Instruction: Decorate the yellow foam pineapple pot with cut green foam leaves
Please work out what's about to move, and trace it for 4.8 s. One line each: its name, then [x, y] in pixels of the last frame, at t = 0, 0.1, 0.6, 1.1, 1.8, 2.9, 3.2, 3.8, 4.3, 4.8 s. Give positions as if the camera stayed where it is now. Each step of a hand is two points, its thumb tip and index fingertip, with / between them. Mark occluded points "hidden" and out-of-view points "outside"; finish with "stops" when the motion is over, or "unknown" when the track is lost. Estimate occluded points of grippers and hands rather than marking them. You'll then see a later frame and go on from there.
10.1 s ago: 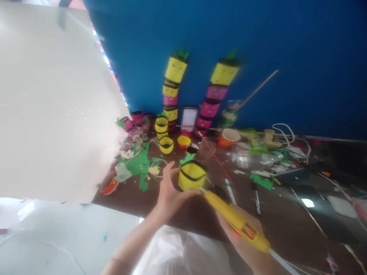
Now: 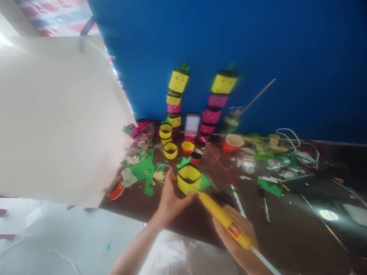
yellow hot glue gun: [224, 219] [222, 218] [247, 224] [239, 200] stops
yellow foam pineapple pot: [189, 180] [188, 180] [183, 177] [172, 176] [176, 182] [185, 186] [184, 187] [186, 184] stops
left hand: [193, 193]/[172, 168] [192, 192]/[171, 168] [183, 184]/[169, 169] [171, 183]/[160, 170] [177, 190]/[164, 173] [185, 196]/[172, 172] [185, 197]/[172, 173] [186, 195]/[173, 173] stops
right hand: [217, 214]/[223, 229] [216, 213]/[222, 227] [238, 223]/[242, 229] [243, 209]/[242, 204] [199, 177]/[196, 180] [193, 184]/[190, 188] [192, 185]/[189, 189] [195, 198]/[187, 189] [192, 201]/[186, 187] [191, 203]/[187, 186]

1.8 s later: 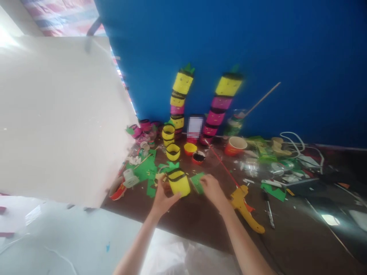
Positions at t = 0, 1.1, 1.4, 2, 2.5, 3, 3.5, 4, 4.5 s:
yellow hot glue gun: [244, 206] [244, 206] [244, 206] [244, 206] [244, 206] [244, 206] [244, 206] [242, 203] [290, 241]
yellow foam pineapple pot: [179, 183] [188, 188] [187, 189] [189, 186] [188, 184] [189, 185] [189, 186] [191, 186] [197, 190]
left hand: [179, 192]/[166, 175] [188, 199]/[174, 174] [187, 200]/[174, 174] [189, 197]/[175, 174] [190, 196]/[174, 174] [191, 197]/[175, 175] [189, 194]/[175, 175] [190, 193]/[176, 175] [196, 201]/[183, 177]
right hand: [201, 180]/[199, 183] [196, 187]/[193, 191] [195, 188]/[192, 192] [199, 201]/[191, 192] [195, 203]/[189, 190] [194, 205]/[190, 188] [217, 210]/[211, 196] [247, 213]/[247, 203] [260, 243]/[251, 231]

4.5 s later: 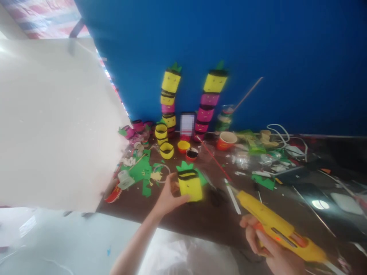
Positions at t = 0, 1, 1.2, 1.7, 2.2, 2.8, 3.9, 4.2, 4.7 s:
yellow hot glue gun: [275, 226] [229, 213] [222, 215] [220, 216] [229, 212] [238, 195] [244, 199] stops
yellow foam pineapple pot: [190, 186] [186, 185] [184, 183] [184, 183] [182, 182] [171, 180] [180, 187] stops
left hand: [189, 196]/[177, 174] [187, 198]/[171, 172] [187, 196]/[166, 170] [184, 194]/[169, 173] [181, 191]/[169, 174] [171, 186]/[162, 173] [179, 195]/[169, 175] stops
right hand: [249, 231]/[242, 221] [219, 215]/[222, 219] [214, 216]/[218, 221] [219, 217]/[222, 225] [229, 214]/[231, 216] [236, 197]/[235, 192] [191, 185]/[190, 188] [191, 185]/[189, 188] [192, 198]/[186, 188]

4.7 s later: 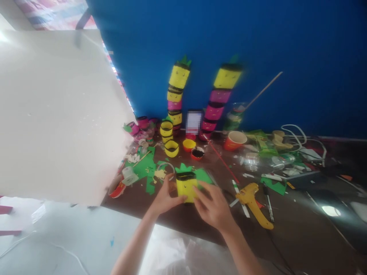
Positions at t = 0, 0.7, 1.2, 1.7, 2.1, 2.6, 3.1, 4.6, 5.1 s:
yellow hot glue gun: [252, 202] [252, 202] [252, 202] [252, 202] [252, 202] [254, 203] [253, 202] [285, 212] [287, 215]
yellow foam pineapple pot: [187, 187] [177, 177] [178, 164] [181, 162] stops
pale yellow leaf template: [160, 173] [160, 173] [160, 173] [160, 173] [160, 173] [160, 173] [160, 173] [163, 172] [186, 185]
left hand: [185, 196]/[176, 174] [175, 184]/[166, 170] [177, 173]/[166, 156] [177, 171]/[169, 156] [161, 166]/[165, 163] [170, 175]/[169, 172] [179, 183]/[182, 180] [160, 175]/[159, 172] [181, 185]/[184, 185]
right hand: [197, 198]/[191, 188] [213, 206]/[213, 188] [215, 217]/[211, 202] [214, 218]/[209, 209] [216, 218]/[211, 213] [256, 216]/[263, 204] [255, 213]/[256, 205] [283, 221]/[286, 216] [254, 216]/[249, 206]

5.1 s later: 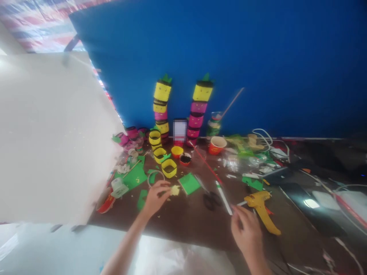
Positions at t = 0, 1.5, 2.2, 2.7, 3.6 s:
pale yellow leaf template: [174, 190] [190, 188] [189, 188] [188, 185] [189, 182]
black and white pen: hidden [247, 192] [198, 208] [198, 206] [211, 185]
left hand: [170, 191]/[173, 190] [186, 199]/[192, 192] [179, 201]/[185, 198] [146, 187]/[147, 188] [194, 202]/[194, 191]
right hand: [237, 213]/[232, 204] [258, 178]/[260, 174] [202, 194]/[191, 189] [201, 191]/[190, 187] [195, 174]/[196, 179]

